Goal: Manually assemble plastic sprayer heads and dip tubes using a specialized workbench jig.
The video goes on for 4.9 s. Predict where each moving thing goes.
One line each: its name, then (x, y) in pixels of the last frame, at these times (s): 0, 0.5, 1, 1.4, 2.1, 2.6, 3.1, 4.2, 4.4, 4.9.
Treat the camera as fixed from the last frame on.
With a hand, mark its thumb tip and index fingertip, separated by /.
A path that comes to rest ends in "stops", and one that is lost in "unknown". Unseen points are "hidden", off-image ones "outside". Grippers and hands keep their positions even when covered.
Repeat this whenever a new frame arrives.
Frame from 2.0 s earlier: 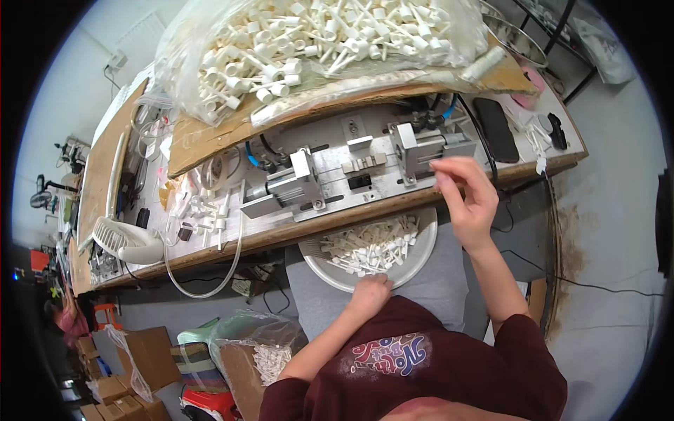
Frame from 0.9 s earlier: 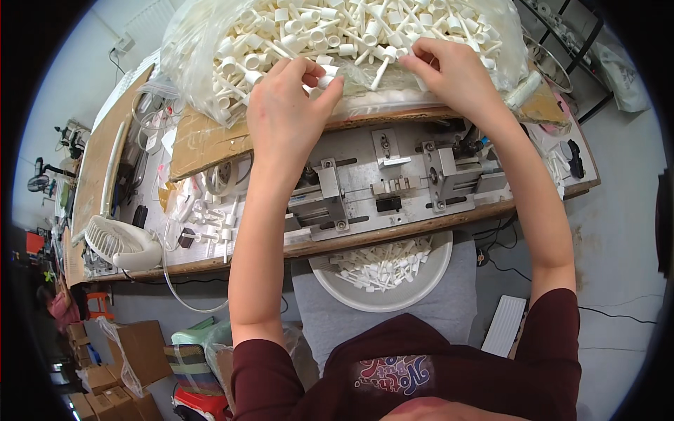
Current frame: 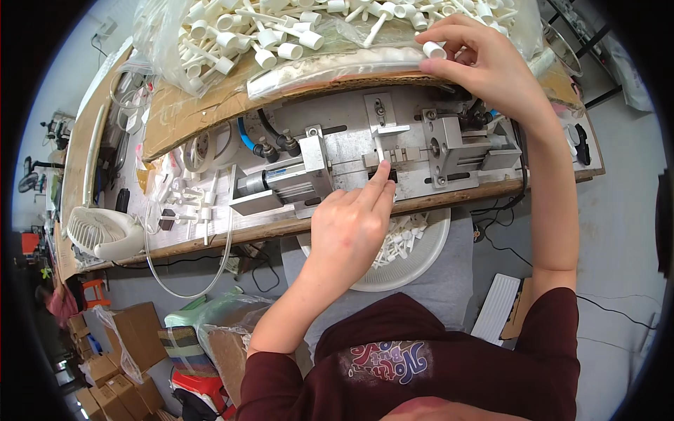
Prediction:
white plastic sprayer head with tube: (379, 151) (379, 150) (385, 175) hidden hidden hidden hidden hidden hidden hidden
white plastic sprayer head with tube: (434, 49) (423, 105) (409, 173) (377, 150) (385, 183) hidden hidden hidden hidden hidden
white plastic sprayer head with tube: (305, 38) (305, 38) (305, 38) (320, 55) (352, 99) (378, 154) (381, 149) hidden hidden hidden
white plastic sprayer head with tube: (379, 22) (379, 22) (379, 22) (379, 22) (379, 22) (378, 24) (415, 33) (380, 148) (387, 176) hidden
white plastic sprayer head with tube: hidden hidden hidden hidden hidden hidden hidden outside (327, 24) (376, 172)
left hand: (382, 206)/(385, 186) (386, 208)/(389, 188) (367, 171)/(361, 138) (292, 38)/(269, 27) (361, 139)/(366, 104) (383, 209)/(386, 191) (392, 209)/(393, 184) (328, 13)/(321, 9) (330, 37)/(321, 40) (380, 211)/(380, 187)
right hand: (420, 62)/(425, 52) (432, 144)/(433, 109) (421, 211)/(421, 191) (397, 206)/(391, 192) (414, 57)/(402, 31) (389, 25)/(393, 18) (411, 45)/(411, 32) (398, 205)/(398, 195) (425, 100)/(430, 72) (433, 10)/outside

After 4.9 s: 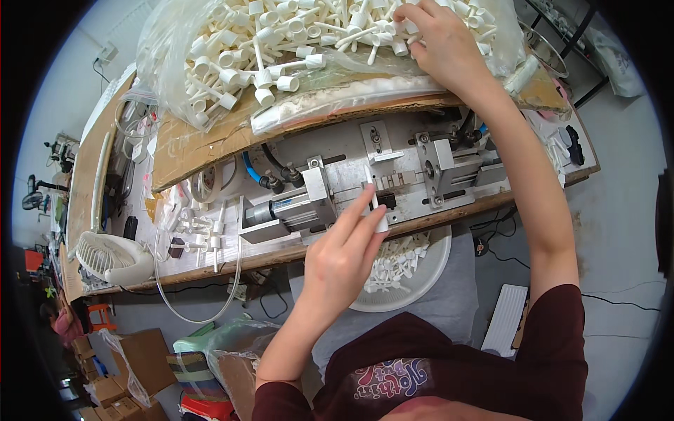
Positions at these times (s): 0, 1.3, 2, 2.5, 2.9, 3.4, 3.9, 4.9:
white plastic sprayer head with tube: (374, 198) (406, 179) (376, 177) (376, 174) (381, 227) hidden hidden hidden
white plastic sprayer head with tube: (401, 44) (425, 158) (440, 191) (427, 194) (379, 183) (376, 174) hidden hidden
white plastic sprayer head with tube: hidden (374, 58) (374, 58) (374, 58) (374, 58) (355, 71) (335, 87) (376, 174)
left hand: (380, 234)/(379, 211) (408, 232)/(413, 208) (383, 235)/(386, 209) (386, 235)/(389, 209) (367, 69)/(357, 52) (394, 60)/(379, 58) (341, 106)/(328, 84) (387, 228)/(389, 208)
right hand: (416, 35)/(403, 19) (408, 188)/(427, 156) (417, 235)/(438, 197) (416, 236)/(428, 208) (404, 235)/(395, 218) (396, 229)/(393, 217) (454, 59)/(440, 41) (365, 80)/(368, 63)

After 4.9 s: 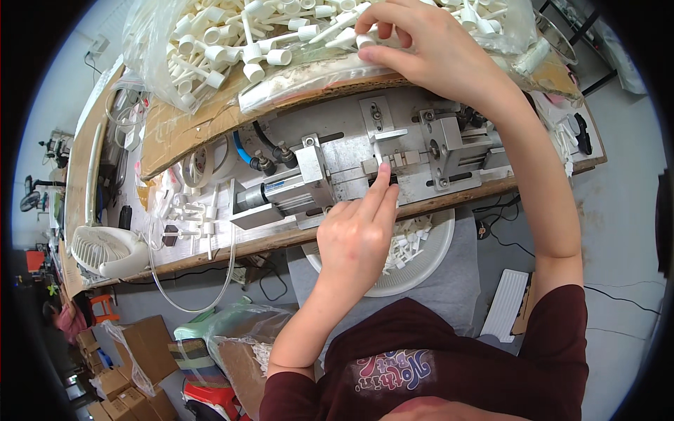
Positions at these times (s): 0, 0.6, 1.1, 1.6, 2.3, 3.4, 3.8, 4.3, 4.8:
white plastic sprayer head with tube: (365, 41) (406, 51) (382, 165) (377, 155) hidden hidden hidden hidden hidden
white plastic sprayer head with tube: hidden hidden hidden (347, 44) (379, 157) hidden hidden hidden hidden
white plastic sprayer head with tube: hidden hidden hidden hidden (390, 26) (378, 154) (382, 176) hidden hidden
white plastic sprayer head with tube: hidden hidden hidden hidden (252, 47) (253, 43) (257, 52) (379, 172) (380, 154)
white plastic sprayer head with tube: hidden hidden hidden hidden hidden (390, 35) (390, 35) (370, 46) (389, 44)
left hand: (389, 211)/(391, 190) (392, 205)/(384, 184) (359, 31)/(353, 18) (348, 61)/(336, 54) (388, 214)/(388, 195) (276, 70)/(249, 54) (278, 64)/(251, 50) (384, 216)/(387, 190) (389, 212)/(391, 191)
right hand: (366, 51)/(369, 34) (425, 70)/(405, 50) (406, 224)/(395, 201) (398, 217)/(389, 196) (390, 42)/(418, 39) (399, 211)/(393, 194) (397, 199)/(395, 175) (388, 45)/(386, 31) (388, 60)/(386, 41)

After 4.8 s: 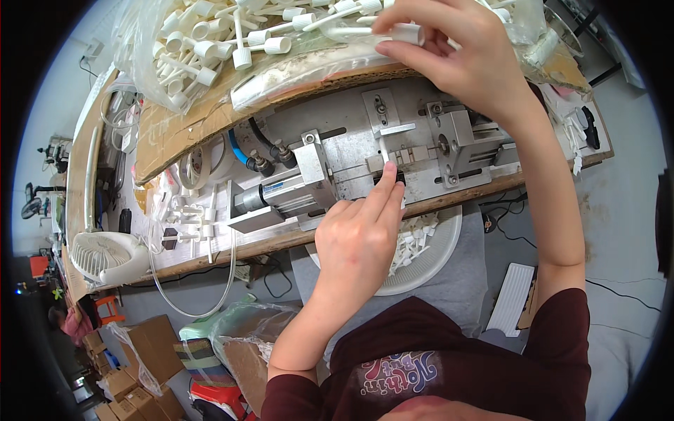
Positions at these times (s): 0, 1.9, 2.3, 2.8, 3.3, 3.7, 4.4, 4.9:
white plastic sprayer head with tube: hidden (383, 157) (382, 148) (382, 149) (388, 190) (384, 153) (392, 198) hidden
white plastic sprayer head with tube: hidden (338, 26) (351, 25) outside (447, 219) (467, 195) (409, 178) (381, 152)
left hand: (394, 211)/(396, 190) (391, 216)/(394, 194) (391, 211)/(393, 190) (397, 215)/(393, 184) (401, 230)/(402, 198) (389, 215)/(393, 192) (386, 74)/(383, 46) (424, 31)/(415, 21)
right hand: (390, 49)/(387, 29) (354, 17)/(356, 1) (376, 30)/(369, 11) (398, 34)/(393, 15) (407, 232)/(409, 199) (454, 225)/(450, 167) (422, 220)/(421, 199) (401, 212)/(396, 197)

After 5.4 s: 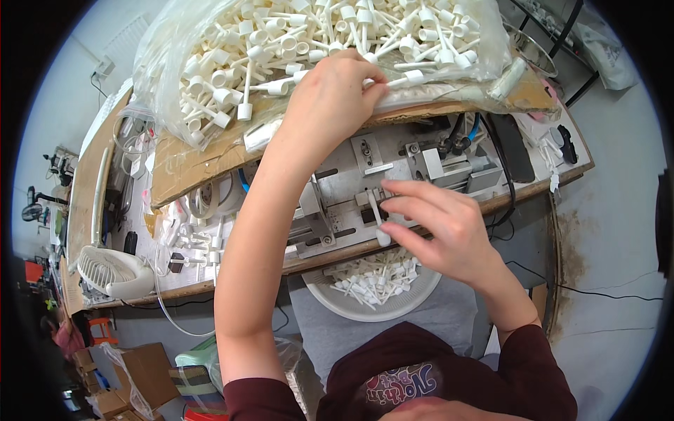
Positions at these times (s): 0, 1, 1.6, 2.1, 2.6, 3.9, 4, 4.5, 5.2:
white plastic sprayer head with tube: (404, 80) (355, 190) (371, 187) (375, 220) hidden hidden hidden hidden hidden
white plastic sprayer head with tube: hidden (334, 61) (421, 133) (394, 208) (369, 185) hidden hidden hidden hidden
white plastic sprayer head with tube: hidden hidden hidden hidden hidden (376, 214) (377, 215) (371, 184) (369, 182)
bunch of white sprayer heads with tubes: hidden hidden hidden hidden hidden hidden hidden (370, 69) (424, 41)
left hand: (381, 90)/(373, 80) (363, 232)/(360, 205) (380, 239)/(381, 219) (350, 198)/(347, 170) (314, 83)/(294, 77) (378, 251)/(380, 230) (379, 249)/(380, 229) (383, 239)/(382, 221) (383, 239)/(382, 220)
right hand: (391, 228)/(394, 209) (364, 80)/(351, 80) (412, 159)/(407, 119) (406, 246)/(402, 225) (389, 238)/(387, 228) (366, 46)/(348, 29) (363, 51)/(347, 32) (379, 78)/(371, 54) (436, 46)/(425, 39)

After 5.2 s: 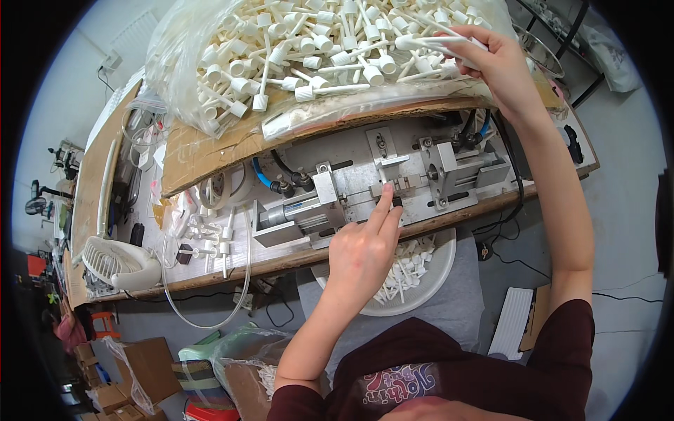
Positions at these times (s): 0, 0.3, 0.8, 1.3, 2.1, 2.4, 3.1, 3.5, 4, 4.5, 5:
white plastic sprayer head with tube: (382, 175) (399, 224) hidden hidden hidden hidden hidden hidden hidden hidden hidden
bunch of white sprayer heads with tubes: (437, 39) (443, 71) (420, 217) (437, 220) (423, 220) (419, 215) (434, 233) (443, 233) (443, 228) (443, 232) (437, 239)
white plastic sprayer head with tube: hidden hidden hidden hidden (421, 251) (421, 232) (385, 235) (385, 185) (384, 184) hidden hidden
white plastic sprayer head with tube: hidden hidden hidden hidden hidden hidden (425, 235) (434, 236) (434, 231) (380, 211) (382, 183)
left hand: (395, 231)/(395, 213) (410, 247)/(391, 204) (392, 237)/(388, 208) (372, 221)/(366, 191) (407, 258)/(415, 226) (413, 264)/(415, 224) (400, 261)/(393, 232) (392, 233)/(394, 212) (399, 240)/(403, 214) (387, 241)/(388, 219) (392, 233)/(390, 213)
right hand: (449, 44)/(438, 37) (458, 70)/(437, 67) (439, 211)/(420, 210) (450, 201)/(418, 197) (412, 238)/(407, 228) (411, 235)/(404, 224) (429, 232)/(420, 225) (438, 234)/(428, 226) (438, 230)/(427, 223) (438, 222)/(422, 242) (433, 230)/(421, 237)

